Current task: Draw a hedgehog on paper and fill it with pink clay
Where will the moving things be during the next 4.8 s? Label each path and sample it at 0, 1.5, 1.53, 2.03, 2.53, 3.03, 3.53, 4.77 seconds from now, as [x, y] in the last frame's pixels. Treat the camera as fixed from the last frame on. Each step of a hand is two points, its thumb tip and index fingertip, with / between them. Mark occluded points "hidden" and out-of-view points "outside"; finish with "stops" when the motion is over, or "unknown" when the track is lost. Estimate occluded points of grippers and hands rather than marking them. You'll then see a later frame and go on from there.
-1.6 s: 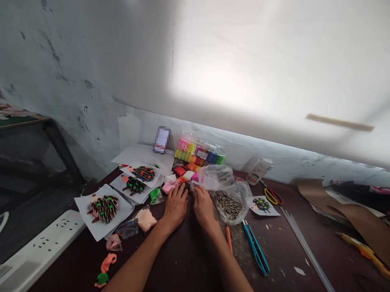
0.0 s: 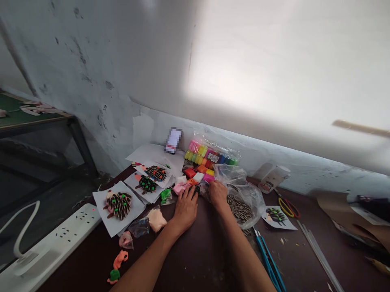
white drawing paper sheet: hidden hidden hidden [197, 185] [203, 195] [200, 201] [200, 228] [188, 255]
small white paper sheet: hidden hidden hidden hidden hidden [187, 211] hidden [207, 175]
dark clay in clear wrapper: [205, 191] [207, 191] [207, 191] hidden hidden hidden hidden [198, 204]
left hand: [196, 202]/[198, 193] [196, 202]/[198, 193] [195, 202]/[198, 193] [196, 193]/[201, 191] stops
right hand: [213, 185]/[210, 187] [214, 180]/[210, 181] [214, 179]/[210, 180] [203, 187]/[200, 191] [190, 208]/[186, 209] [212, 203]/[213, 205] [210, 223]/[211, 217] [214, 184]/[213, 186]

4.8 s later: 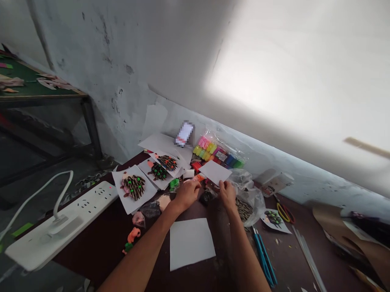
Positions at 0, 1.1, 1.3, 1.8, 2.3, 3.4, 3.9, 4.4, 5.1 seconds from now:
orange marker pen: [239, 246] [239, 246] [239, 246] [236, 246] [233, 246] [209, 213] [212, 215] [211, 213] [214, 215]
white drawing paper sheet: [191, 242] [190, 244] [190, 243] [198, 224] [194, 221] stops
left hand: [197, 189]/[202, 189] [186, 222]/[192, 221] [187, 222]/[192, 223] [190, 206]/[194, 207] [190, 204]/[195, 199] [188, 207]/[191, 207] [183, 206]/[187, 207] [183, 203]/[191, 203] [184, 204]/[186, 202]
right hand: [220, 181]/[219, 183] [207, 222]/[206, 222] [207, 223]/[205, 224] [225, 224]/[225, 218] [234, 229]/[232, 243] [211, 208]/[207, 209] [206, 210]/[205, 210] [204, 208]/[202, 209] [209, 211]/[205, 210]

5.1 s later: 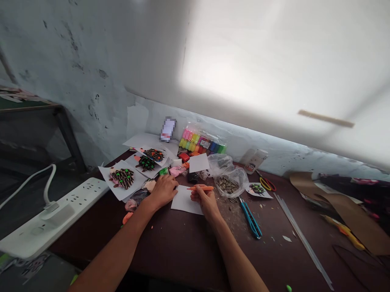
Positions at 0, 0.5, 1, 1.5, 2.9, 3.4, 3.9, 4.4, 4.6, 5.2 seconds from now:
orange marker pen: [202, 188] [194, 187] [194, 186] [196, 186] [189, 190] stops
left hand: [175, 189]/[178, 187] [178, 198]/[180, 191] [177, 198]/[180, 190] [174, 200]/[179, 189] stops
right hand: [196, 184]/[194, 187] [187, 184]/[188, 189] [187, 183]/[188, 190] [189, 183]/[190, 189] [182, 188]/[181, 194] [182, 189]/[180, 194] [184, 187]/[183, 196] stops

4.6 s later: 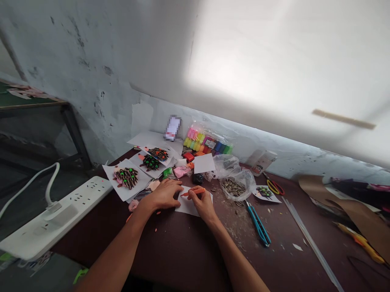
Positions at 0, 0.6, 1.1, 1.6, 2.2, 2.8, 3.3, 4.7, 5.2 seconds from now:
orange marker pen: [194, 192] [194, 192] [199, 192] [201, 192] [201, 192] [202, 192] [202, 192] [209, 193] [214, 195]
right hand: [189, 190]/[187, 198] [189, 190]/[188, 198] [194, 190]/[193, 198] [197, 190]/[195, 196] [196, 189]/[194, 195] [196, 189]/[195, 194] [197, 189]/[196, 194] [206, 189]/[203, 197] [209, 192]/[207, 200]

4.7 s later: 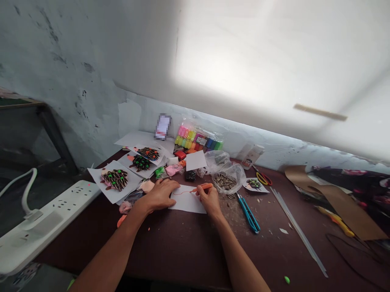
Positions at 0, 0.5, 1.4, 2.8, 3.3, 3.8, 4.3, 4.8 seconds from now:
orange marker pen: [202, 188] [206, 190] [211, 194] [207, 195] [189, 193] stops
right hand: [198, 185]/[196, 193] [201, 187]/[200, 195] [207, 193]/[204, 198] [203, 191]/[201, 196] [183, 190]/[181, 196] [180, 190]/[177, 195] [179, 191]/[176, 193] [181, 192]/[178, 198]

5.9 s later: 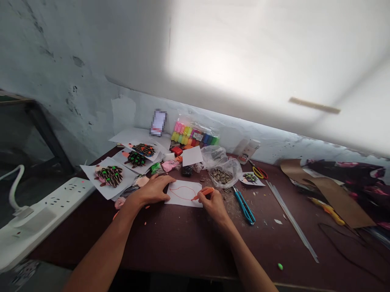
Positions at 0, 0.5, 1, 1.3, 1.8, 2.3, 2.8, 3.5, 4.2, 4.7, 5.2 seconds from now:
orange marker pen: [203, 194] [207, 192] [207, 192] [207, 191] [207, 192] [206, 194] [206, 190] [190, 187] stops
right hand: [199, 193]/[195, 198] [204, 191]/[202, 196] [203, 190]/[201, 195] [202, 189]/[199, 194] [203, 190]/[199, 196] [203, 192]/[200, 198] [202, 187]/[198, 192] [185, 184]/[184, 190] stops

